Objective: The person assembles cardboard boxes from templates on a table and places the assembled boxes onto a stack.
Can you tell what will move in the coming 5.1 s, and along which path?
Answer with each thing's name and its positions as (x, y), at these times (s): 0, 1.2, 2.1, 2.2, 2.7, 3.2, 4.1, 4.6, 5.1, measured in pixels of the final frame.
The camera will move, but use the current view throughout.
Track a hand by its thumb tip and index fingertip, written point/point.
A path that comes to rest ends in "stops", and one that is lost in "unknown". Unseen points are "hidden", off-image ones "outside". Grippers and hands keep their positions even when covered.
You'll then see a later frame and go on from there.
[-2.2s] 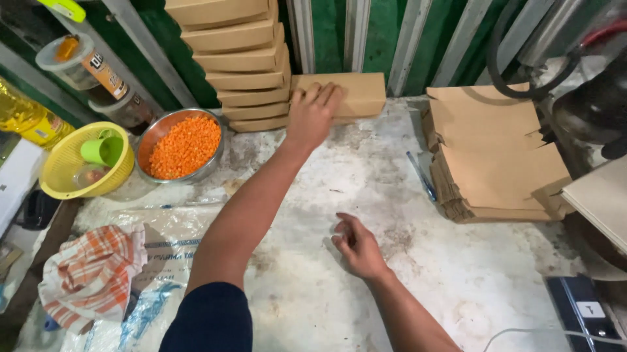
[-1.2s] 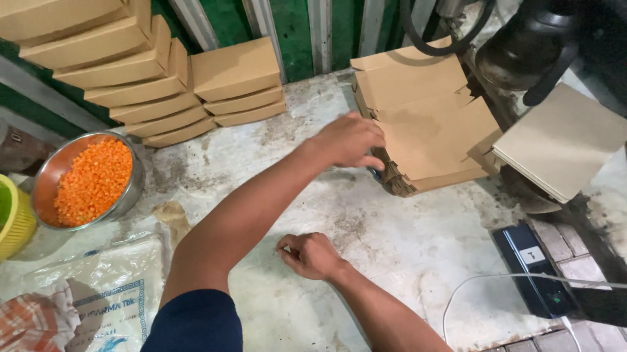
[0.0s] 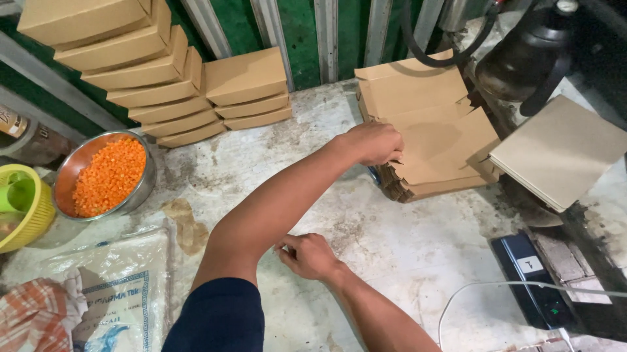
brown cardboard box template: (423, 119) (421, 104) (423, 112) (423, 112) (430, 110) (418, 55) (213, 212) (216, 204) (219, 203)
brown cardboard box template: hidden hidden hidden hidden hidden hidden (373, 129) (405, 126) (425, 112)
left hand: (400, 155)/(382, 160) (392, 119)/(380, 119) (404, 175)/(399, 160) (405, 169)/(398, 161) (390, 120)/(395, 119) (332, 94)/(338, 89) (134, 257)/(142, 252) (258, 242)/(253, 222) (276, 269)/(266, 246)
right hand: (281, 253)/(279, 249) (281, 251)/(295, 254) (283, 244)/(298, 254) (283, 245)/(298, 254) (284, 245)/(306, 251) (275, 244)/(289, 246) (339, 184)/(331, 182) (365, 176)/(336, 163) (382, 167)/(378, 144)

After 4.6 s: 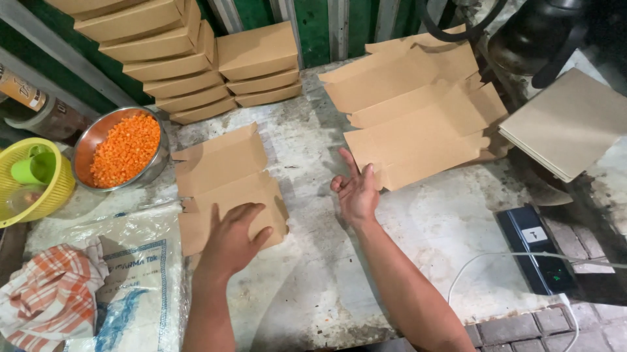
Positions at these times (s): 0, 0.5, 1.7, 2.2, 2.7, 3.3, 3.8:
brown cardboard box template: (227, 188) (230, 188) (281, 177) (285, 182) (288, 175) (281, 168) (287, 171)
brown cardboard box template: (416, 112) (437, 97) (436, 88) stops
left hand: (269, 227)/(264, 207) (286, 254)/(275, 231) (298, 219)/(287, 205) (202, 198)/(191, 195) (243, 195)/(243, 189) (271, 197)/(259, 187) (266, 192)/(260, 187)
right hand: (377, 162)/(347, 149) (395, 152)/(391, 129) (328, 187)/(335, 162) (332, 182)/(333, 168) (337, 169)/(338, 159) (313, 192)/(317, 171) (316, 190)/(320, 171)

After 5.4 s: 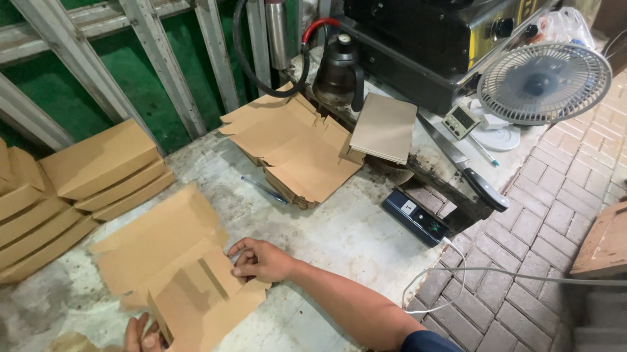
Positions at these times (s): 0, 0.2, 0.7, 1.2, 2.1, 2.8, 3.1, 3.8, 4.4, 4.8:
brown cardboard box template: (178, 269) (184, 270) (174, 257) (168, 268) (170, 273) (161, 273) (170, 267) (153, 271) (155, 272) (163, 257)
left hand: (146, 331)/(131, 323) (153, 323)/(142, 316) (162, 331)/(173, 323) (197, 313)/(194, 326) (174, 329)/(147, 330) (208, 307)/(208, 296) (209, 297)/(209, 291) (221, 312)/(224, 314) (230, 306)/(230, 306) (225, 309)/(225, 316)
right hand: (233, 271)/(230, 257) (236, 257)/(233, 251) (243, 253)/(234, 235) (237, 265)/(229, 249) (232, 291)/(220, 254) (234, 318)/(216, 285) (236, 321)/(224, 299) (229, 298)/(236, 286) (231, 296)/(231, 290) (228, 303)/(228, 295)

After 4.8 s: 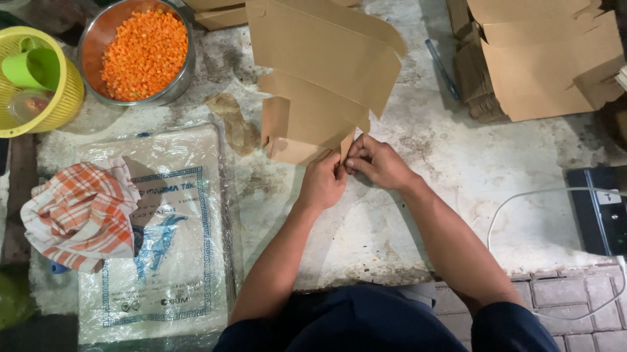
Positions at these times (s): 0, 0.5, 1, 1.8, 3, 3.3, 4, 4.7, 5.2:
brown cardboard box template: (318, 83) (342, 81) (327, 107) (320, 105) (299, 115) (299, 116) (297, 117) (299, 115) (306, 110)
left hand: (341, 166)/(338, 171) (336, 172)/(335, 174) (337, 178)/(334, 177) (330, 156)/(333, 156) (332, 156)/(336, 148) (331, 157)/(334, 157) (333, 153)/(338, 151) (340, 157)/(342, 157) (342, 158)/(344, 156)
right hand: (348, 163)/(351, 156) (370, 144)/(391, 121) (362, 135)/(362, 124) (354, 146)/(357, 131) (345, 151)/(343, 143) (346, 151)/(346, 138) (347, 155)/(348, 129) (347, 149)/(350, 135) (346, 150)/(353, 135)

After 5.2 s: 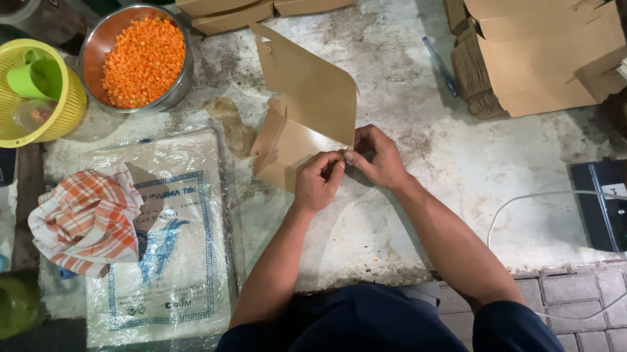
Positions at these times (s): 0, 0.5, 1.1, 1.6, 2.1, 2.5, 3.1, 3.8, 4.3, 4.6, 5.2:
right hand: (345, 153)/(353, 138) (350, 149)/(357, 139) (346, 152)/(358, 151) (346, 155)/(358, 153) (346, 152)/(356, 153) (347, 150)/(360, 155) (347, 149)/(358, 157) (349, 149)/(357, 142) (346, 153)/(354, 140) (344, 155)/(352, 142) (344, 158)/(351, 146)

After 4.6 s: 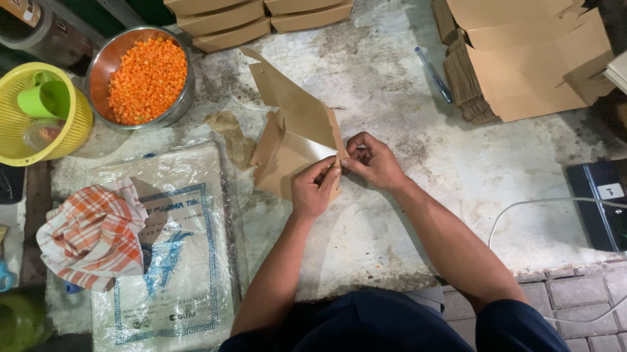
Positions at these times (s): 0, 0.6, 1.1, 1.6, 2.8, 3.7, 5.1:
brown cardboard box template: (296, 127) (295, 127) (294, 129) (289, 136) (291, 137) (308, 103) (271, 149)
left hand: (337, 166)/(337, 157) (337, 167)/(335, 156) (335, 167)/(337, 169) (340, 171)/(339, 156) (275, 159)/(246, 144) (318, 168)/(292, 140) (325, 169)/(325, 169)
right hand: (341, 162)/(348, 150) (341, 165)/(347, 154) (343, 167)/(348, 156) (341, 162)/(344, 151) (347, 155)/(348, 133) (323, 181)/(331, 154) (338, 175)/(338, 175)

